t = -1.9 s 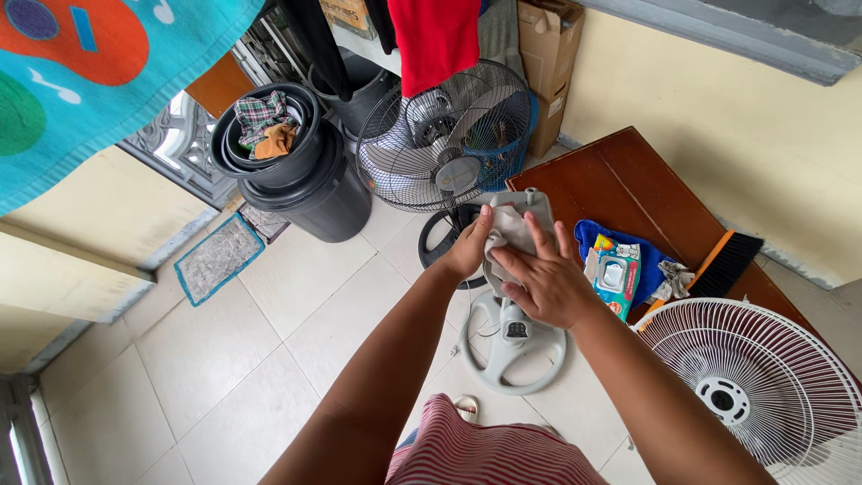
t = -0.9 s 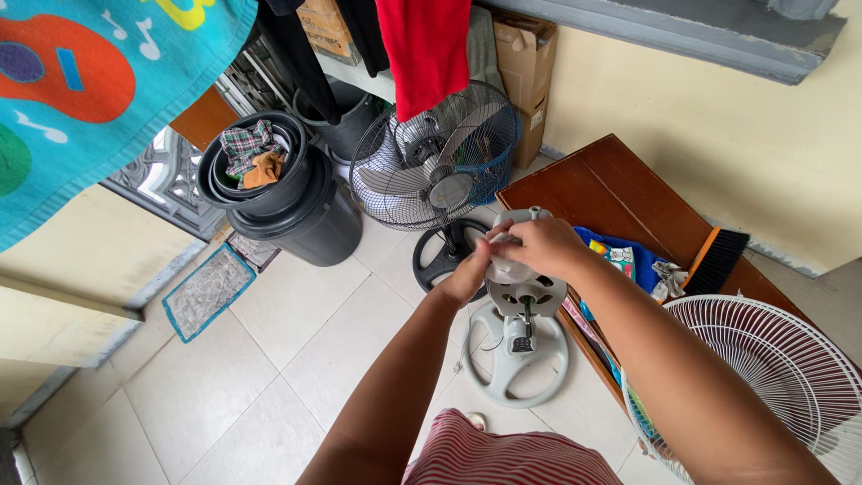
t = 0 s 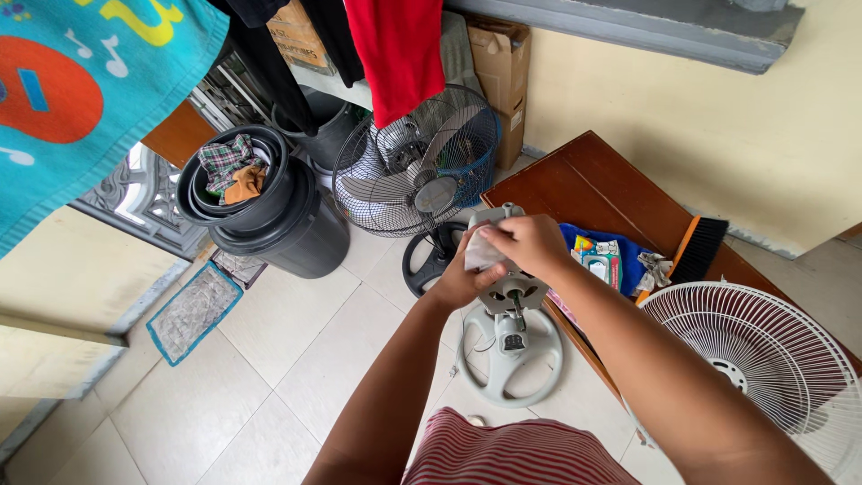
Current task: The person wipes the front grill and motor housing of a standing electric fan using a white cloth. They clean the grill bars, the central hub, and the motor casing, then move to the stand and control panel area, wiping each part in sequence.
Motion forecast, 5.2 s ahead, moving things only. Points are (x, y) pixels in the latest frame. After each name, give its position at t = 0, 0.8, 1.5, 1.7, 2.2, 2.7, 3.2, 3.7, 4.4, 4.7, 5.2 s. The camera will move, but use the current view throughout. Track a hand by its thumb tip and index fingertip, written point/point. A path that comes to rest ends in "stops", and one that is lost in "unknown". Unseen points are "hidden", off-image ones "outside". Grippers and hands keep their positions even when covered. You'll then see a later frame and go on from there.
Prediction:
white cloth: (482, 251) (505, 337) (506, 336) (510, 343) (477, 350) (469, 233) (460, 221) (465, 246) (455, 272) (459, 289) (449, 289)
white standing fan without grill: (509, 280) (509, 280) (509, 280) (509, 280) (509, 280) (508, 284) (502, 274) (498, 278) (489, 280) (497, 281) (504, 286)
left hand: (502, 269)/(496, 231) (487, 244)/(502, 232) (464, 247)/(460, 234) (493, 328)/(487, 322) (450, 328)/(475, 323) (459, 249)/(495, 240) (456, 223)/(498, 223) (447, 234)/(493, 239) (468, 313)/(469, 296) (484, 329)/(485, 295) (465, 303)/(465, 294)
right hand: (484, 235)/(493, 235) (518, 325)/(518, 332) (509, 333)/(513, 327) (518, 360)/(511, 335) (524, 360)/(523, 333) (514, 239)/(520, 233) (507, 243)/(514, 234) (494, 249)/(505, 239) (488, 250)/(502, 237) (494, 251)/(508, 236) (498, 252)/(510, 235)

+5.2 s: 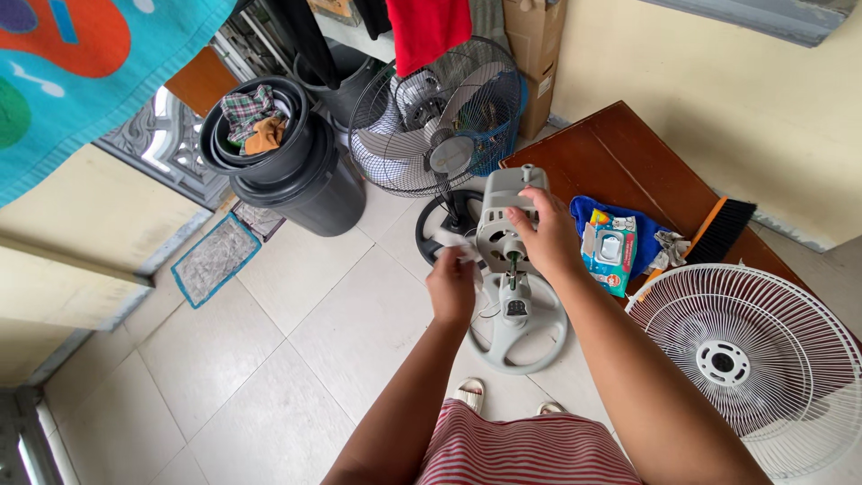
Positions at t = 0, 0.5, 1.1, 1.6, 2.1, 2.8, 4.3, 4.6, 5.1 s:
white cloth: (457, 247) (484, 245) (527, 336) (547, 241) (557, 249) (597, 241) (561, 264) (539, 274) (523, 286)
left hand: (472, 262)/(473, 252) (501, 270)/(504, 266) (519, 303)/(516, 300) (502, 256)/(480, 230) (504, 256)/(492, 252) (502, 254)/(493, 251) (502, 267)/(506, 253) (495, 271)/(506, 247) (490, 277)/(502, 259)
right hand: (508, 211)/(523, 194) (509, 211)/(524, 194) (552, 311)/(549, 307) (533, 269)/(532, 256) (532, 269)/(529, 258) (584, 253)/(577, 247) (550, 278)/(553, 281) (515, 282)/(526, 277) (497, 286)/(500, 276)

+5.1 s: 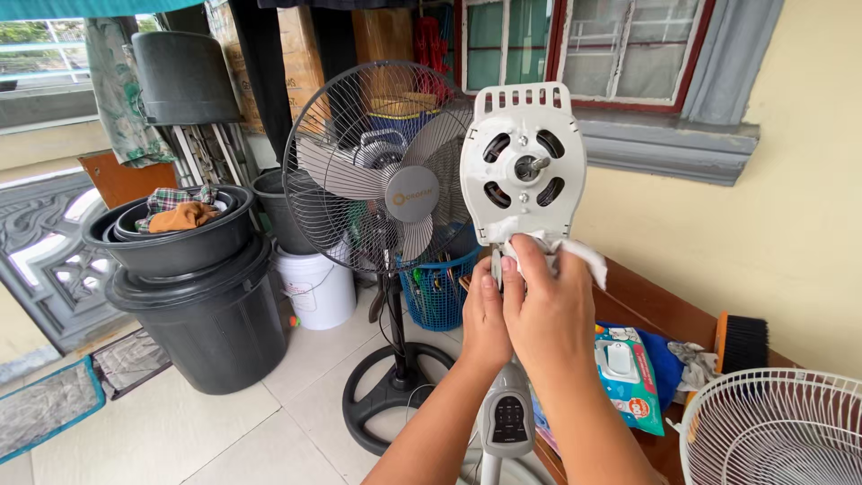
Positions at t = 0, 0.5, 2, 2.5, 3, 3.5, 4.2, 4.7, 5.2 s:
white cloth: (559, 255) (580, 258) (572, 256) (570, 257) (572, 256) (510, 329) (449, 361) (579, 246) (560, 257)
white standing fan without grill: (520, 216) (515, 215) (534, 217) (536, 221) (533, 219) (514, 249) (514, 249) (536, 225) (531, 227)
left hand: (485, 274)/(501, 258) (484, 262)/(497, 245) (493, 226)/(510, 215) (495, 227)/(505, 224) (481, 231)/(504, 223) (442, 273)/(458, 284) (386, 348)/(389, 340) (504, 236)/(509, 226) (497, 232)/(506, 220)
right hand: (505, 264)/(512, 236) (549, 267)/(552, 253) (535, 268)/(535, 255) (538, 268)/(538, 252) (537, 269)/(538, 255) (482, 343)/(486, 328) (433, 367)/(437, 353) (570, 238)/(570, 230) (589, 230)/(586, 217)

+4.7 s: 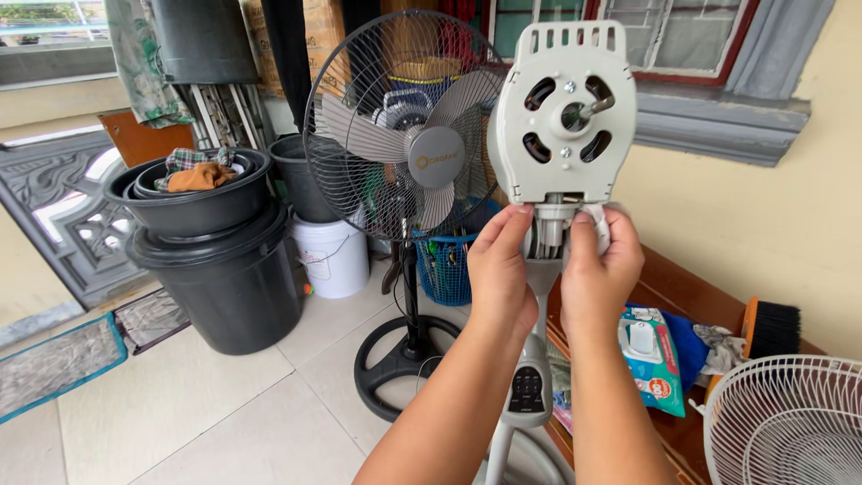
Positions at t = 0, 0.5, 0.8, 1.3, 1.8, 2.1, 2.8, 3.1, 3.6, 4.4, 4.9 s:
white cloth: (594, 224) (576, 230) (599, 226) (598, 226) (586, 236) (582, 237) (596, 237) (572, 226) (558, 230) (545, 256) (538, 253)
white standing fan without grill: (555, 191) (550, 192) (552, 191) (552, 190) (548, 198) (547, 198) (552, 191) (543, 191) (529, 193) (531, 198) (528, 200)
left hand: (524, 209)/(528, 203) (518, 206)/(525, 199) (521, 208)/(526, 202) (519, 210)/(529, 205) (516, 217)/(521, 212) (515, 213)/(524, 216) (531, 227)/(526, 211) (529, 224)/(533, 215) (469, 231)/(500, 204) (469, 243)/(502, 211) (475, 245)/(501, 214)
right hand: (585, 215)/(586, 209) (603, 202)/(601, 194) (592, 199)/(593, 187) (590, 204)/(589, 195) (588, 211)/(585, 199) (587, 209)/(586, 195) (569, 250)/(575, 234) (543, 242)/(553, 220) (558, 244)/(534, 219) (532, 274)/(536, 255) (533, 276)/(535, 260)

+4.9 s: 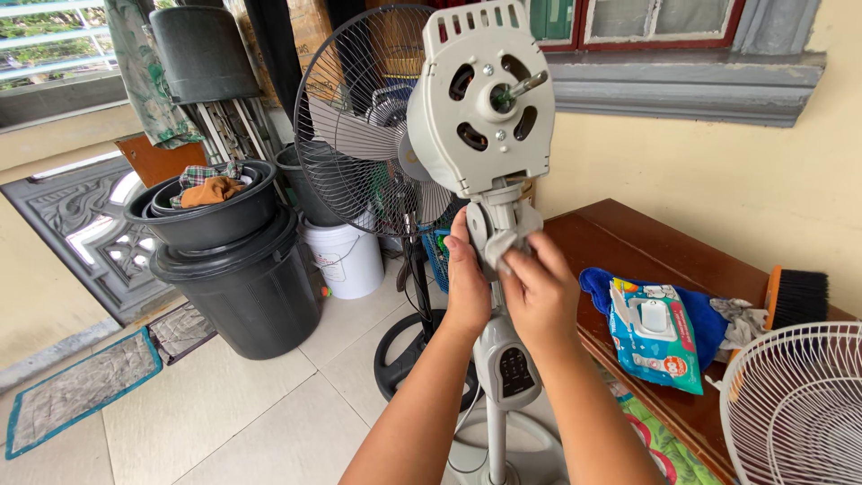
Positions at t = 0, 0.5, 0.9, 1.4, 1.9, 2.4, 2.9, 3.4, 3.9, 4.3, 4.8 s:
white cloth: (512, 240) (511, 249) (490, 282) (465, 214) (446, 226) (464, 219) (516, 220) (525, 272) (472, 299) (487, 294) (454, 229)
left hand: (444, 237)/(475, 201) (471, 238)/(474, 207) (470, 282)/(462, 262) (517, 243)/(497, 237) (479, 243)/(473, 217) (449, 213)/(478, 197) (445, 188)/(480, 188) (462, 271)/(492, 278) (462, 280)/(487, 290) (457, 253)/(495, 275) (515, 274)/(492, 225)
right hand: (509, 264)/(508, 248) (512, 267)/(505, 244) (517, 255)/(502, 247) (499, 247)/(501, 222) (482, 271)/(515, 219) (517, 262)/(487, 225) (515, 264)/(500, 243) (563, 271)/(546, 242) (556, 273)/(527, 246) (543, 274)/(517, 250) (533, 268)/(504, 254)

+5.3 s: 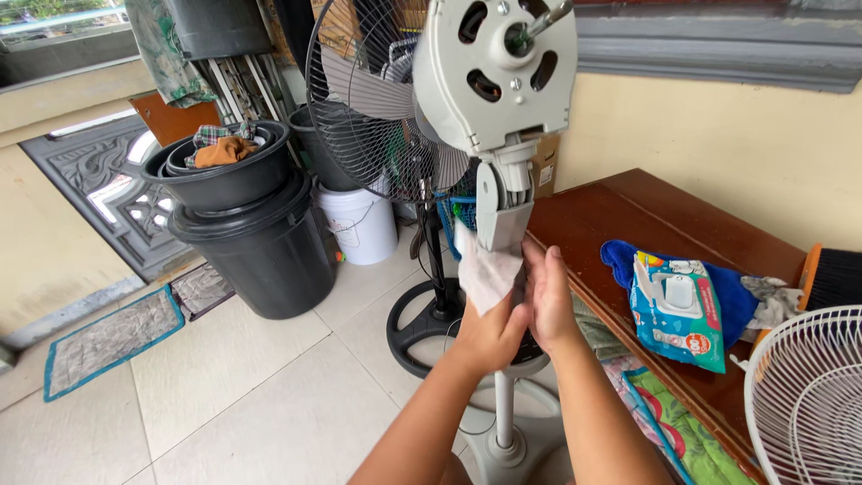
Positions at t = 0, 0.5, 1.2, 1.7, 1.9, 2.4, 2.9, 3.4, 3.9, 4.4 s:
white cloth: (486, 272) (479, 273) (485, 269) (465, 296) (487, 343) (538, 207) (537, 254) (528, 278) (518, 275) (510, 287)
white standing fan without grill: (508, 154) (513, 164) (513, 170) (512, 173) (512, 173) (510, 169) (505, 166) (500, 170) (517, 181) (510, 180)
left hand: (525, 310)/(516, 262) (503, 274)/(497, 270) (514, 264)/(483, 249) (465, 310)/(477, 310) (451, 334)/(463, 321) (460, 237)/(497, 219) (459, 251)/(490, 235) (469, 262)/(480, 262) (480, 264)/(481, 254) (475, 263)/(477, 255)
right hand: (558, 246)/(511, 230) (558, 251)/(513, 233) (545, 259)/(513, 236) (551, 262)/(531, 240) (524, 346)/(521, 306) (517, 261)/(528, 222) (509, 289)/(508, 272) (512, 296)/(521, 283) (481, 315)/(504, 282) (521, 277)/(515, 264)

